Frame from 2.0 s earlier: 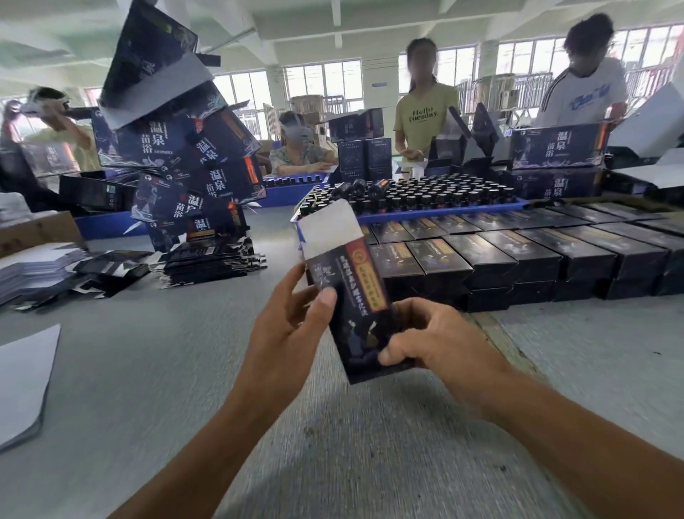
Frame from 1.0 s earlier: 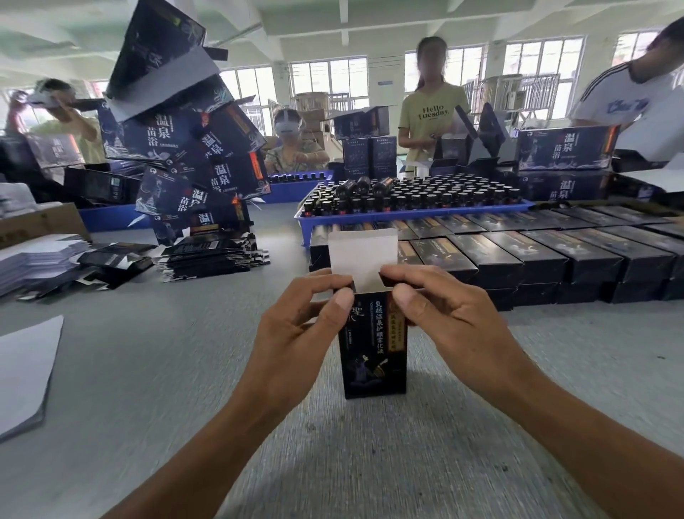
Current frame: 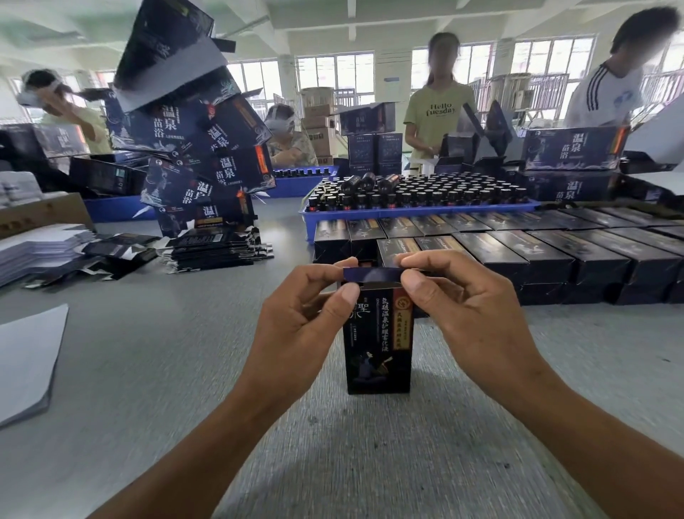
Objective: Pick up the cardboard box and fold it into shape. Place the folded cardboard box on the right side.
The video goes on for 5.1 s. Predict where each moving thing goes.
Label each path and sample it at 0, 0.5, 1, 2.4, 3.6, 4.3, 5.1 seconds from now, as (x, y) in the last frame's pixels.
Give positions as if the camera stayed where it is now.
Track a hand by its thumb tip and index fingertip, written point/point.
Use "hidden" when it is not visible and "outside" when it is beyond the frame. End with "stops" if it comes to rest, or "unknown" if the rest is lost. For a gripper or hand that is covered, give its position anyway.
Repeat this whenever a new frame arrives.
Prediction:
black printed cardboard box: (378, 335) (379, 335) (378, 333) (345, 294) (364, 269) stops
left hand: (350, 291)/(353, 278) (345, 281)/(350, 249) (351, 293)/(359, 273) (325, 295)/(314, 285) (311, 325)/(306, 302) (314, 326)/(307, 301) unknown
right hand: (406, 279)/(400, 268) (408, 286)/(397, 280) (401, 295)/(393, 278) (380, 360)/(353, 304) (421, 360)/(416, 347) (422, 358)/(415, 347) unknown

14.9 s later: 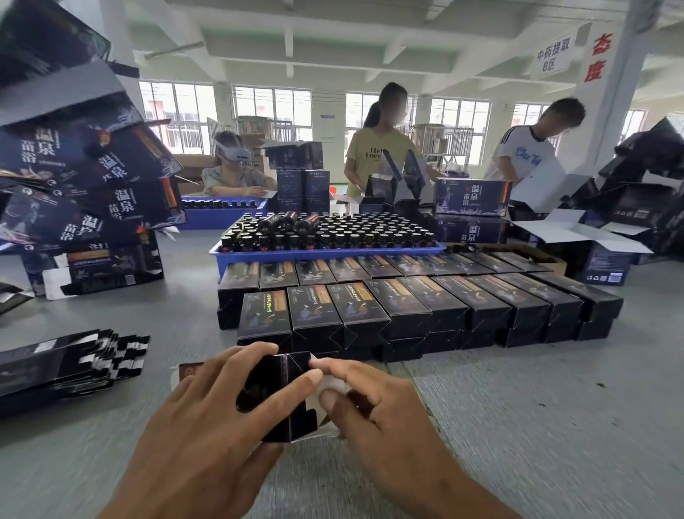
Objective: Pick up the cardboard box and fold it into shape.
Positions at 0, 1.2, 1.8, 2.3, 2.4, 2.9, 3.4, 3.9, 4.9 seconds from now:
black printed cardboard box: (278, 396) (283, 386) (295, 397) (296, 397) (297, 396) (319, 333) (307, 404) (314, 415) (314, 421)
left hand: (276, 444)/(308, 367) (291, 437)/(298, 354) (304, 443)/(289, 336) (307, 439)/(293, 342) (307, 440)/(292, 340) (306, 426)/(293, 338) (277, 392)/(255, 329) (274, 392)/(283, 359) (259, 375)/(287, 364)
right hand: (322, 392)/(303, 357) (311, 412)/(308, 378) (318, 404)/(315, 383) (311, 398)/(312, 389) (317, 397)/(311, 385) (344, 408)/(340, 344) (323, 385)/(330, 339) (334, 378)/(315, 341) (343, 377)/(324, 350)

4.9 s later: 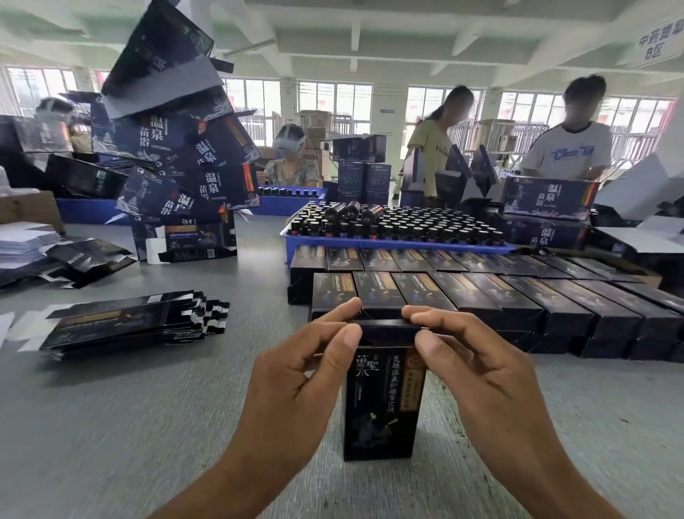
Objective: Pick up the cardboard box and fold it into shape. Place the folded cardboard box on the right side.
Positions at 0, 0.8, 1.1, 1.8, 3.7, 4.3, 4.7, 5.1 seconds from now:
black printed cardboard box: (382, 393) (381, 393) (386, 387) (367, 359) (279, 318) stops
black printed cardboard box: (120, 318) (120, 318) (120, 318) (120, 318) hidden hidden (300, 370) (331, 407)
left hand: (354, 334)/(375, 330) (365, 351)/(371, 333) (385, 393)/(382, 313) (363, 367)/(336, 299) unknown
right hand: (432, 346)/(413, 320) (410, 344)/(402, 331) (424, 351)/(414, 336) (365, 388)/(421, 294) unknown

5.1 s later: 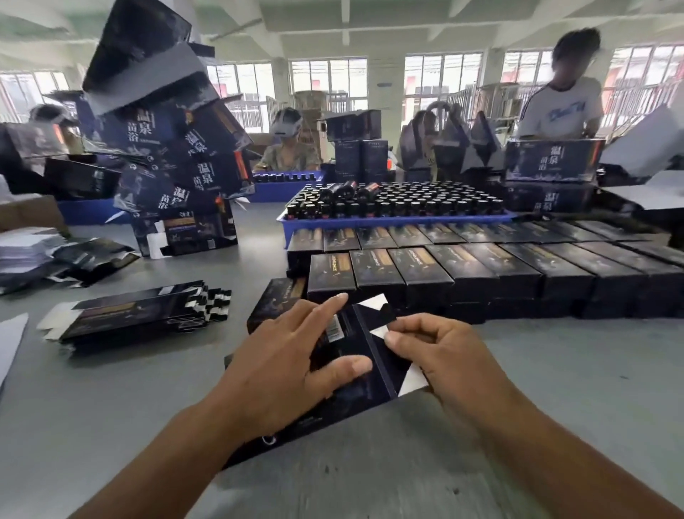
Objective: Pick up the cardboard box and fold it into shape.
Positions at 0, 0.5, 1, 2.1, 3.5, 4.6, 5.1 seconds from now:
black printed cardboard box: (326, 380) (326, 349) (327, 329) (369, 368) (364, 341) (344, 336) (348, 336)
left hand: (365, 367)/(349, 285) (370, 390)/(340, 270) (350, 367)/(334, 283) (412, 421)/(381, 347) (398, 386)/(384, 311) (367, 377)/(361, 314) (376, 376)/(372, 324)
right hand: (382, 337)/(379, 335) (383, 333)/(373, 325) (392, 321)/(372, 322) (405, 351)/(389, 309) (392, 332)/(380, 281) (380, 360)/(368, 304) (379, 343)/(385, 292)

